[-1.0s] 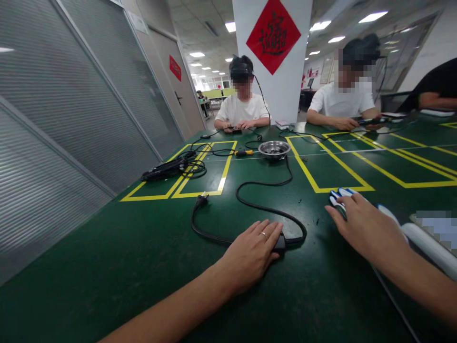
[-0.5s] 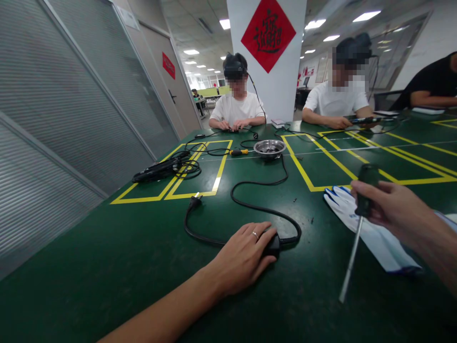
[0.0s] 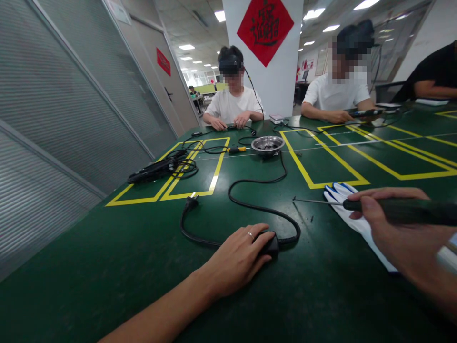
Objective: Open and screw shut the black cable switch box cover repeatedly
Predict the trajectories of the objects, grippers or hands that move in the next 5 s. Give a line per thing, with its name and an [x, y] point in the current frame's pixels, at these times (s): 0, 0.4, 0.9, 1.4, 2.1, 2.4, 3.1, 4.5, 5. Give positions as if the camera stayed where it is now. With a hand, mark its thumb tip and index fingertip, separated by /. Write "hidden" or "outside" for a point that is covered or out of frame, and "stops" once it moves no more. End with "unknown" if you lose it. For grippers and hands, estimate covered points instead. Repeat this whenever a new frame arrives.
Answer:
green-handled screwdriver: [367, 210] [369, 206] [371, 214] [365, 215] [362, 216] [358, 215] [358, 208] hidden hidden
small black screw: [290, 201] [287, 202] [273, 230] [274, 232] hidden hidden hidden hidden hidden
left hand: [269, 258]/[276, 235] [271, 259]/[277, 237] [270, 257]/[276, 241] [270, 257]/[277, 241] [270, 257]/[276, 243] [269, 257]/[276, 243] [268, 257]/[276, 242] [267, 256]/[277, 237] [249, 260]/[259, 236]

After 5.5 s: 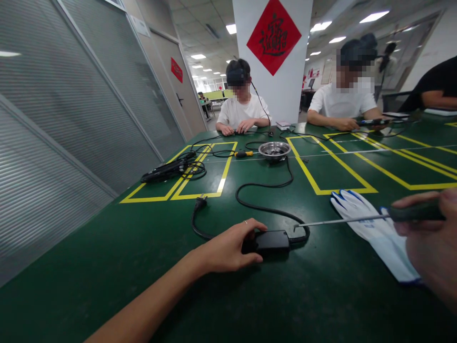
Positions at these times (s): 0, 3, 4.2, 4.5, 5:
green-handled screwdriver: [396, 215] hidden [386, 213] [380, 248] [364, 250]
black switch box cover: [270, 240] [270, 240] [270, 240] [278, 242] [225, 211]
black switch box base: [271, 251] [271, 251] [271, 251] [279, 252] [227, 219]
black power cable with switch circuit board: [289, 241] [289, 241] [289, 241] [293, 242] [239, 210]
left hand: [261, 261]/[268, 231] [257, 246]/[263, 240] [258, 243]/[262, 240] [277, 258]/[282, 234] [228, 221]/[234, 204]

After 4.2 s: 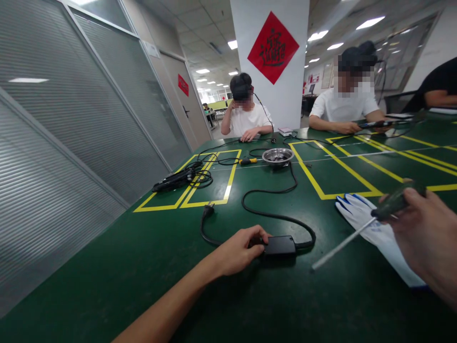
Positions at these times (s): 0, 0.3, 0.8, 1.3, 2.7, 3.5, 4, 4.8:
green-handled screwdriver: [376, 216] [375, 248] [361, 251] stops
black switch box cover: [278, 245] [282, 247] [231, 218] [223, 214] [315, 210] [312, 217] stops
black switch box base: [279, 255] [284, 256] [233, 225] [226, 224] [230, 224] [223, 227] [272, 251] [276, 263]
black power cable with switch circuit board: [296, 246] [297, 246] [244, 217] [236, 219] [224, 217] [212, 205] [214, 206] [273, 254]
left hand: [264, 248]/[269, 245] [283, 263]/[288, 239] [235, 227]/[240, 210] [225, 219]/[225, 209] [230, 219]/[227, 209] [217, 205]/[213, 201] [219, 207]/[215, 203] [272, 270]/[274, 240]
right hand: [399, 193]/[390, 181] [337, 214]/[336, 202] [329, 226]/[327, 210] [328, 227]/[327, 210] [313, 200]/[308, 202] [230, 236]/[223, 218] [278, 259]/[270, 234] [301, 254]/[286, 240]

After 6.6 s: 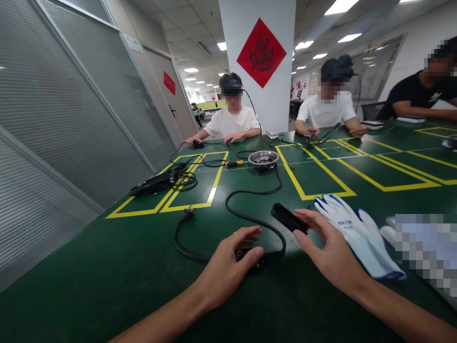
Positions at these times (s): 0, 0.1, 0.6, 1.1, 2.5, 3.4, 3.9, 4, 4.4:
green-handled screwdriver: [313, 210] [313, 210] [313, 210] [313, 210] [342, 211] [338, 225] [334, 226] stops
black switch box cover: [289, 219] [276, 237] [249, 254] stops
black power cable with switch circuit board: [246, 255] [264, 253] stops
small black screw: hidden [289, 210] [289, 210] [289, 210] [289, 211] [260, 244] stops
left hand: [264, 248]/[265, 230] [279, 248]/[277, 230] [247, 267]/[255, 239] [257, 271]/[256, 228] [257, 269]/[262, 255] [260, 269]/[263, 256] [260, 270]/[263, 254] stops
right hand: [296, 233]/[295, 212] [287, 248]/[284, 224] [303, 231]/[299, 214] [312, 218]/[310, 209] [336, 209]/[358, 200] [346, 211]/[353, 207] [341, 214]/[349, 209] [340, 215]/[348, 208] [340, 219]/[351, 209]

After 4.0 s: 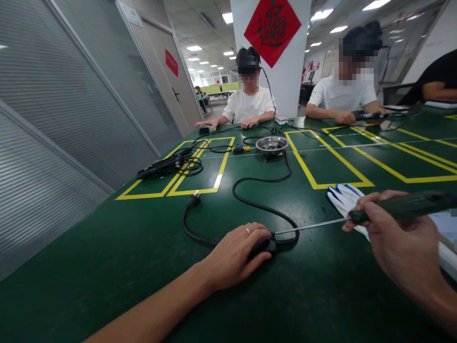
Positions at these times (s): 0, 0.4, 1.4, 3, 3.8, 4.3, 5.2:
green-handled screwdriver: [361, 216] [364, 219] hidden hidden [340, 220] [338, 219] [335, 231]
small black screw: [323, 210] [323, 210] [323, 210] hidden [254, 238] [255, 238] hidden
left hand: [269, 257]/[274, 239] [269, 257]/[275, 240] [269, 257]/[275, 242] [256, 254]/[263, 230] [245, 236]/[256, 235] [251, 240]/[255, 241] [255, 253]/[256, 238]

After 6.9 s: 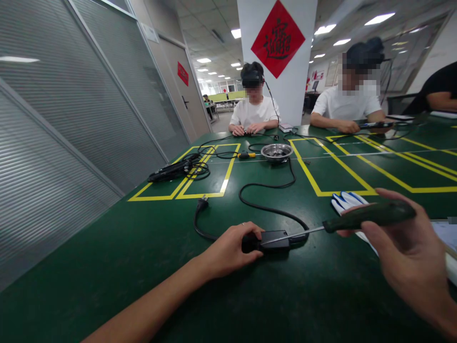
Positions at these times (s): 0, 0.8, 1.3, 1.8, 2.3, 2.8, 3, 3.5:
green-handled screwdriver: [336, 225] [353, 253] [349, 255] stops
black switch box cover: [271, 239] [271, 239] [218, 209] [219, 206] [226, 206] [274, 250] [295, 222] [311, 219]
black switch box base: [272, 250] [273, 251] [220, 216] [222, 214] [228, 213] [219, 215] [226, 214] [219, 213]
black power cable with switch circuit board: [290, 241] [290, 240] [230, 208] [232, 206] [240, 205] [218, 209] [224, 208] [218, 208]
left hand: [261, 256]/[262, 241] [269, 258]/[275, 232] [224, 215]/[224, 204] [224, 211]/[226, 201] [236, 216]/[235, 202] [281, 273]/[273, 228] [236, 217]/[233, 200] [225, 211]/[224, 201]
right hand: [363, 225]/[376, 191] [324, 216]/[321, 208] [321, 221]/[320, 211] [319, 225]/[318, 214] [320, 223]/[325, 205] [293, 246]/[284, 234] [313, 221]/[300, 216] [314, 200]/[299, 205]

